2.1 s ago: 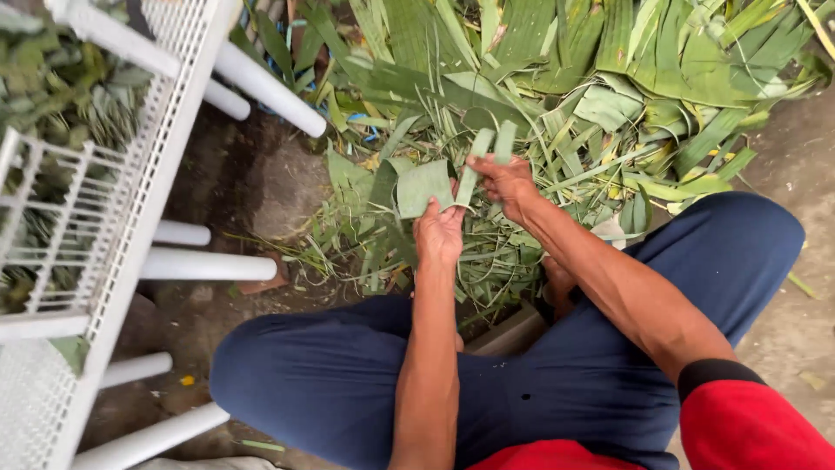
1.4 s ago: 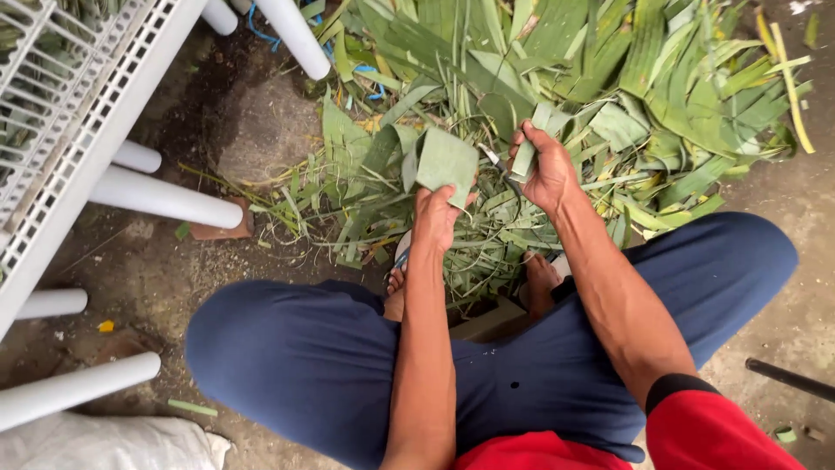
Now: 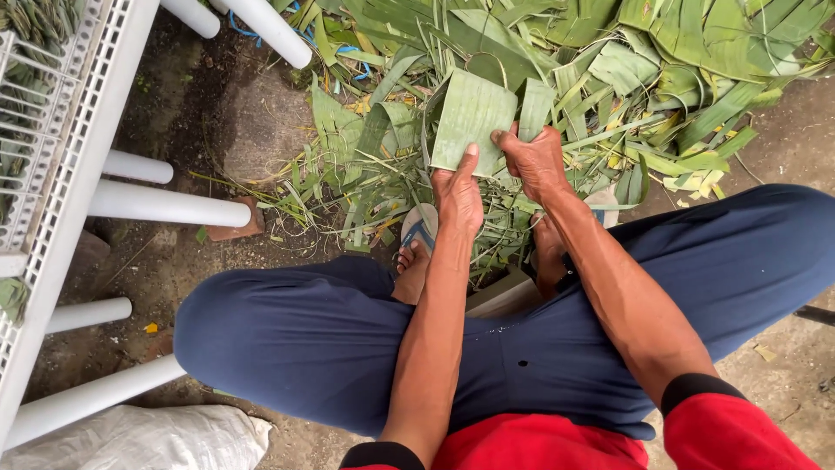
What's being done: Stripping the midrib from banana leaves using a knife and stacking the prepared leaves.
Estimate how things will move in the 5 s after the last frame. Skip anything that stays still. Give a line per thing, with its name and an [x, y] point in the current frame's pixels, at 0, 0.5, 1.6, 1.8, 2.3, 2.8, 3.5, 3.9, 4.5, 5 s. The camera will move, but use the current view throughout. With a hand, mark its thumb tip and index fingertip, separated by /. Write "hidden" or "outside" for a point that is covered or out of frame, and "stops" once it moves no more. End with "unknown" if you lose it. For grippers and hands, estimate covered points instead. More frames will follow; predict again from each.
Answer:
wide banana leaf piece: [472, 124] [472, 128] [424, 120] [429, 118] [436, 128] [442, 117] [455, 118] [470, 118] [476, 120] [476, 123]
bunch of banana leaf strips: [535, 108] [532, 110] [822, 10] [595, 88] [546, 114] [604, 85] [548, 104] [526, 105] stops
left hand: [477, 146]/[461, 131] [477, 148]/[458, 133] [436, 144]/[435, 141] [441, 144]/[437, 140] [437, 145]/[450, 130] [442, 144]/[453, 132] [453, 142]/[464, 135] [460, 153]/[458, 144] [466, 154]/[461, 146] [466, 150]/[458, 139]
right hand: [495, 134]/[506, 144] [494, 138]/[504, 148] [770, 1]/[748, 7] [550, 117]/[562, 113] [505, 116]/[513, 130] [591, 72]/[597, 69] [522, 119]/[529, 107] [490, 131]/[501, 143] stops

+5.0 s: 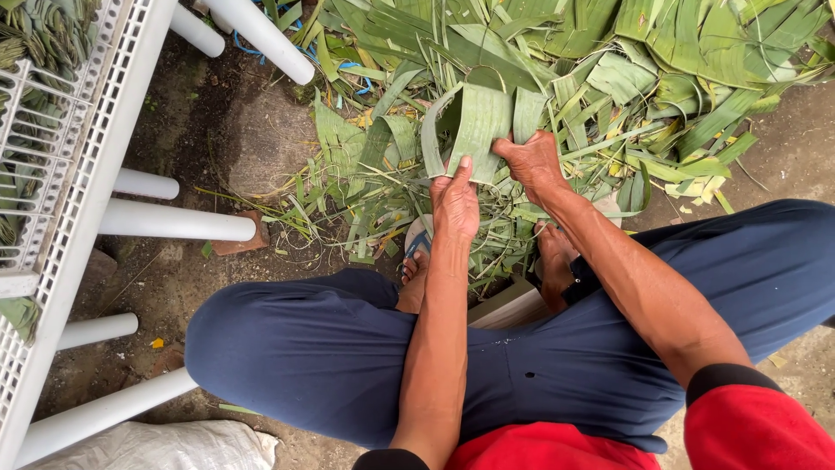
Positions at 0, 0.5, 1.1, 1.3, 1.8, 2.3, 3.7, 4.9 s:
wide banana leaf piece: [479, 132] [476, 117] [422, 137] [439, 133] [408, 141] [455, 125] [478, 131] [481, 131]
bunch of banana leaf strips: [528, 114] [603, 47] [678, 54] [545, 113] [591, 71] [542, 106] [527, 112] [553, 91]
left hand: [470, 159]/[462, 148] [461, 165]/[452, 147] [424, 161]/[424, 167] [442, 157]/[444, 165] [421, 161]/[427, 160] [456, 157]/[457, 146] [473, 159]/[473, 151] [476, 164]/[478, 152]
right hand: [495, 144]/[507, 154] [565, 47]/[569, 51] [620, 54]/[618, 68] [505, 121]/[507, 136] [586, 59]/[586, 82] [523, 108]/[505, 115] [494, 144]/[504, 153] [518, 110]/[532, 108]

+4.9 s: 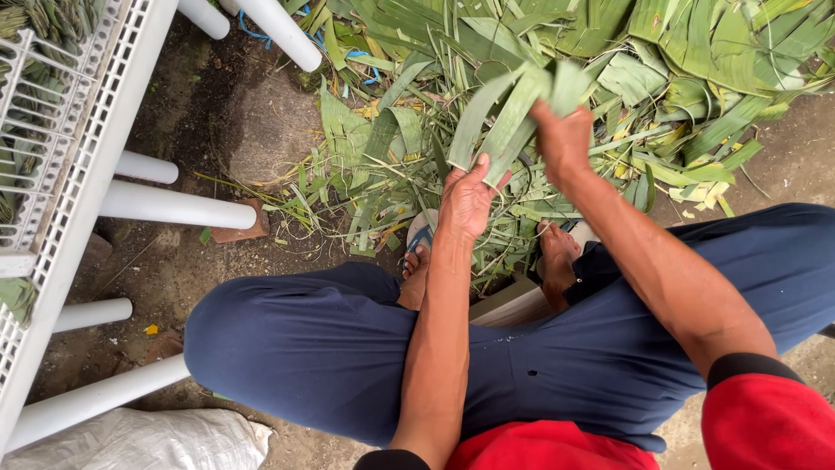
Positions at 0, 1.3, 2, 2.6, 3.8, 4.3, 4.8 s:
wide banana leaf piece: [493, 124] [420, 128] [498, 122] [476, 129] stops
bunch of banana leaf strips: [568, 86] [621, 64] [557, 100] [541, 111] [525, 116] stops
left hand: [486, 157]/[488, 145] [436, 150]/[455, 136] [491, 165]/[501, 164] [483, 158]/[479, 170] [486, 156]/[478, 153] stops
right hand: [532, 104]/[545, 103] [608, 62]/[612, 78] [538, 122]/[543, 116] [503, 144]/[510, 144] [495, 148]/[505, 155] stops

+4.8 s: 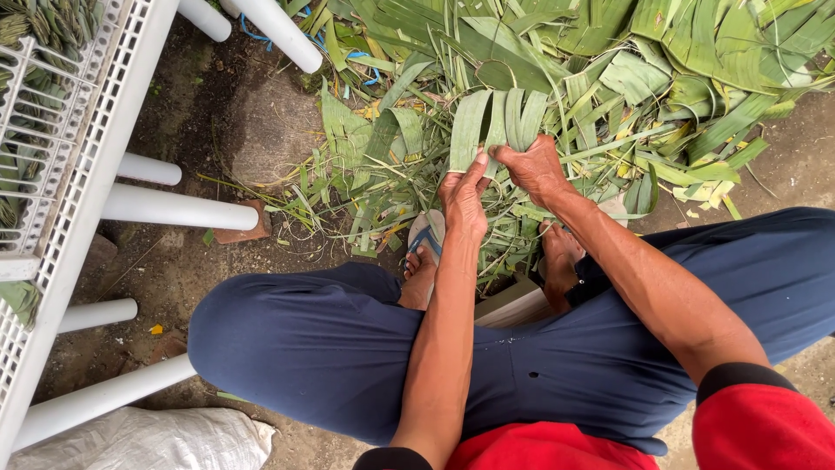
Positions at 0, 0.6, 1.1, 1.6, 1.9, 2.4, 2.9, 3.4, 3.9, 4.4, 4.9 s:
wide banana leaf piece: [474, 128] [471, 129] [472, 132] [439, 140] [430, 154] [410, 144] [426, 145] [435, 131] [452, 136] [499, 123] [489, 138]
bunch of banana leaf strips: [524, 117] [521, 118] [688, 16] [624, 115] [596, 107] [674, 89] [550, 117] [591, 107] [552, 97] [542, 95] [650, 49]
left hand: [485, 159]/[477, 155] [486, 160]/[478, 155] [482, 169]/[466, 176] [462, 160]/[460, 171] [450, 167]/[448, 177] [436, 158]/[433, 169] [457, 149]/[456, 156] [464, 152]/[457, 151] [495, 163]/[482, 147] [482, 163]/[486, 154] [470, 171]/[467, 183]
right hand: [495, 152]/[505, 158] [495, 154]/[499, 152] [650, 16]/[653, 18] [571, 109]/[572, 125] [593, 93]/[580, 104] [632, 86]/[629, 103] [522, 122]/[526, 140] [582, 111]/[580, 108] [522, 121]/[517, 123] [504, 135]/[514, 133] [593, 69]/[595, 56]

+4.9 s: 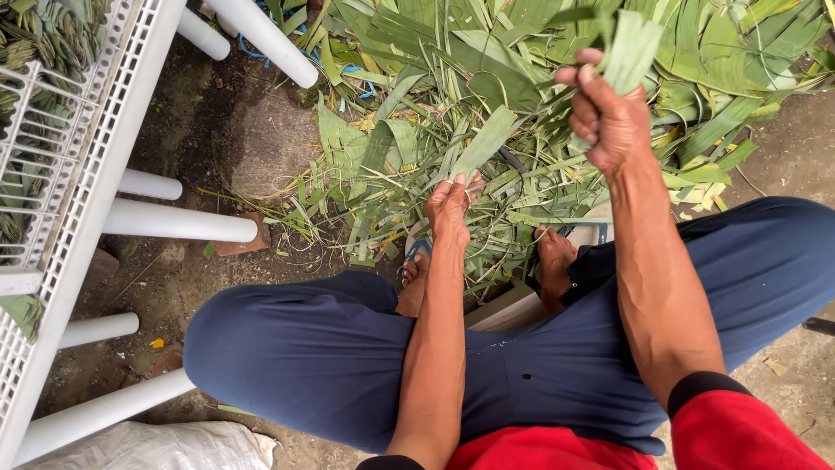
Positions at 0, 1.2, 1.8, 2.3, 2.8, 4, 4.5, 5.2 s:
bunch of banana leaf strips: [630, 52] [510, 124] [512, 122] [545, 104] [547, 106] [523, 122] [513, 126] [514, 126]
left hand: [465, 176]/[462, 188] [469, 163]/[470, 164] [469, 161]/[469, 162] [467, 171]/[468, 178] [466, 170]/[467, 174] [465, 168]/[465, 173] [466, 166]/[467, 168] [472, 166]/[472, 166]
right hand: [577, 72]/[579, 60] [479, 157]/[488, 159] [476, 153]/[488, 159] [502, 133]/[510, 129] [503, 132]/[510, 127] [493, 145]/[495, 147] [484, 159]/[488, 159] [483, 155]/[493, 163]

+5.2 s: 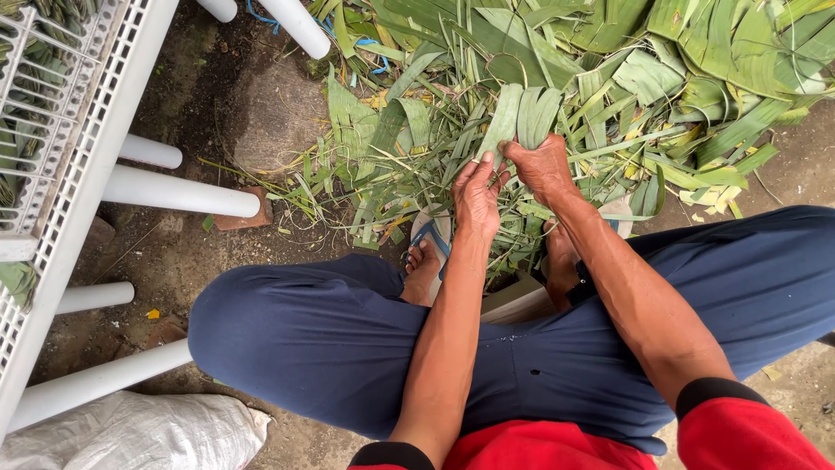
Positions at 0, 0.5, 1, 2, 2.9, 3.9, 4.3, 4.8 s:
wide banana leaf piece: [500, 124] [499, 123] [497, 124] [499, 120] [499, 126] [514, 120] [544, 104] [515, 127]
bunch of banana leaf strips: [538, 115] [535, 115] [533, 116] [536, 114] [536, 117] [549, 111] [584, 86] [541, 113]
left hand: [489, 154]/[489, 154] [492, 153]/[488, 152] [493, 155]/[489, 151] [491, 155]/[487, 155] [492, 155]/[488, 162] [492, 149]/[507, 159] [474, 147]/[481, 141] [508, 157]/[507, 149]
right hand: [502, 144]/[512, 152] [499, 140]/[508, 147] [499, 143]/[508, 151] [493, 141]/[502, 149] [496, 148]/[500, 148] [512, 129]/[525, 136] [540, 115]/[555, 116] [531, 161]/[539, 153]

